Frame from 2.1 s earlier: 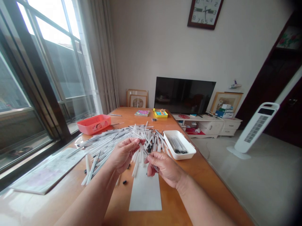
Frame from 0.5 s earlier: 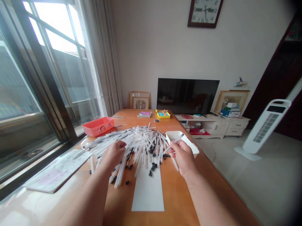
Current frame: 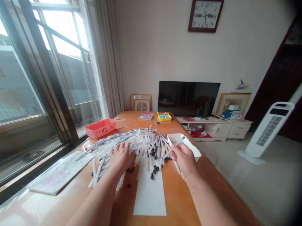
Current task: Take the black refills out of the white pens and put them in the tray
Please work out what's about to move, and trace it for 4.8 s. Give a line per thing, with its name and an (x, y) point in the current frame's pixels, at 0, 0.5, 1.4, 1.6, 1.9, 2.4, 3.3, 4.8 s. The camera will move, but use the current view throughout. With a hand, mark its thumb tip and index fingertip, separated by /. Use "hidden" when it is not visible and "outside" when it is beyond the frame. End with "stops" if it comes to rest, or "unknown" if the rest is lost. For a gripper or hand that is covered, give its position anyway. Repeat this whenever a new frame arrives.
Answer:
translucent white pen: (175, 147) (172, 148) (170, 150) (170, 150) (169, 150) (169, 150) (168, 147) (163, 150)
left hand: (134, 151)/(130, 144) (139, 156)/(140, 149) (120, 151)/(120, 149) (121, 151)/(124, 148) (124, 151)/(125, 150) (126, 150)/(127, 151) (149, 150)/(150, 152) (153, 151)/(152, 156)
right hand: (172, 145)/(172, 147) (170, 145)/(169, 149) (168, 147)/(167, 150) (167, 147)/(167, 150) (167, 147)/(167, 151) (166, 147)/(167, 151) (168, 144)/(167, 145) (164, 148)/(164, 149)

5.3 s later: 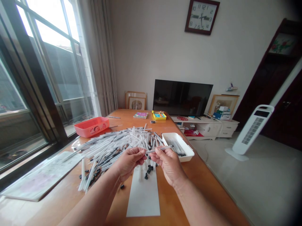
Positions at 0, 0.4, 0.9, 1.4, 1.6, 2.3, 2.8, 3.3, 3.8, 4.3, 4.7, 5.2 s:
translucent white pen: (157, 149) (156, 148) (185, 141) (176, 145) (174, 145) hidden hidden hidden hidden hidden hidden hidden
clear pen cap: (147, 152) (144, 150) (179, 135) hidden hidden hidden hidden hidden hidden hidden hidden hidden
translucent white pen: hidden hidden hidden hidden hidden hidden (135, 155) (143, 151) (143, 159) (158, 152) stops
left hand: (147, 151)/(147, 155) (143, 148)/(144, 151) (138, 143)/(138, 144) (133, 142)/(134, 143) (130, 141)/(130, 142) (133, 165)/(132, 164) (134, 158)/(133, 159) (141, 151)/(140, 146) (147, 155)/(144, 155) (115, 151)/(117, 151) (109, 157)/(112, 155) (122, 143)/(124, 144)
right hand: (158, 148)/(157, 149) (168, 143)/(167, 144) (185, 141)/(186, 141) (179, 148)/(179, 148) (179, 147)/(179, 144) (161, 150)/(160, 152) (158, 152)/(157, 154) (147, 164)/(144, 149) (146, 161)/(141, 152) (155, 153)/(154, 152) (156, 153)/(155, 152) (155, 154)/(154, 154)

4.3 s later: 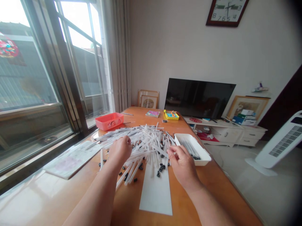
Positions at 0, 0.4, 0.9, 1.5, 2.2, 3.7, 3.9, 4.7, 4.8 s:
translucent white pen: (174, 151) (174, 151) (173, 151) (163, 159) (161, 159) (171, 154) (171, 155) (167, 161) (165, 164)
black pen refill: hidden hidden (136, 136) (150, 145) (157, 152) hidden hidden hidden hidden
small black pen end plug: hidden hidden hidden hidden hidden (159, 172) (159, 172) (155, 146) (154, 145)
left hand: (131, 145)/(132, 145) (124, 149)/(126, 149) (138, 138)/(139, 140) (149, 142)/(150, 141) (154, 148)/(161, 145) (155, 171)/(163, 175) (156, 175)/(164, 178) (157, 148)/(158, 147) (156, 145)/(155, 144)
right hand: (170, 152)/(169, 150) (171, 151)/(170, 151) (170, 152)/(169, 153) (161, 163)/(158, 164) (161, 160)/(160, 164) (169, 152)/(169, 154) (169, 152)/(169, 155) (165, 156)/(165, 159) (163, 159)/(163, 162)

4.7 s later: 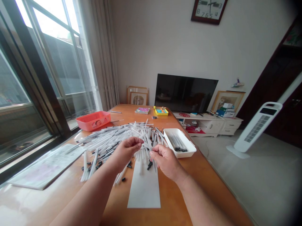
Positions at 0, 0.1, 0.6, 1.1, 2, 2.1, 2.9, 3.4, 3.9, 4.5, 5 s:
right hand: (151, 153)/(152, 155) (149, 156)/(149, 159) (148, 157)/(148, 162) (149, 156)/(148, 161) (148, 155)/(147, 162) (149, 154)/(147, 160) (148, 154)/(146, 161) (148, 153)/(147, 160) (148, 154)/(149, 158) (148, 154)/(146, 160) (150, 153)/(145, 161)

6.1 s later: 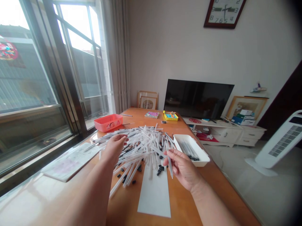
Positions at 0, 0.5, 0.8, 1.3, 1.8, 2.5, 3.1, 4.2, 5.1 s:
translucent white pen: (169, 163) (171, 162) (171, 161) (172, 160) (172, 161) (172, 161) (172, 161) (171, 149) (170, 152)
left hand: (129, 137)/(129, 137) (126, 143)/(127, 141) (128, 149)/(129, 148) (136, 152)/(138, 153) (138, 162)/(141, 163) (139, 157)/(142, 157) (123, 149)/(125, 146) (156, 152)/(158, 151) (158, 153)/(159, 152)
right hand: (169, 152)/(166, 155) (170, 151)/(167, 154) (170, 151)/(167, 154) (172, 150)/(169, 153) (172, 150)/(169, 153) (171, 150)/(168, 153) (172, 150)/(169, 153) (175, 148)/(176, 148) (174, 148)/(172, 151)

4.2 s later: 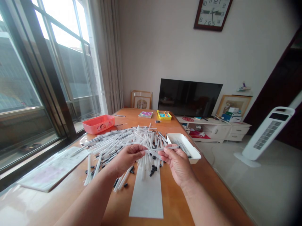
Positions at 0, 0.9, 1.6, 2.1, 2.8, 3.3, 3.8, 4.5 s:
translucent white pen: (163, 149) (161, 152) (162, 152) (158, 147) (189, 141) (181, 148) (177, 148) hidden
clear pen cap: (148, 151) (150, 153) (152, 153) (146, 148) (183, 135) (175, 142) hidden hidden
left hand: (147, 153)/(150, 151) (149, 154)/(151, 153) (151, 153)/(152, 153) (145, 149)/(146, 151) (140, 143)/(140, 142) (138, 142)/(138, 142) (127, 138)/(126, 138) (118, 152)/(119, 152)
right hand: (166, 147)/(167, 148) (165, 148)/(163, 151) (166, 148)/(164, 151) (167, 146)/(165, 148) (190, 142)/(190, 142) (183, 149)/(183, 150) (182, 147)/(182, 149) (174, 147)/(173, 150)

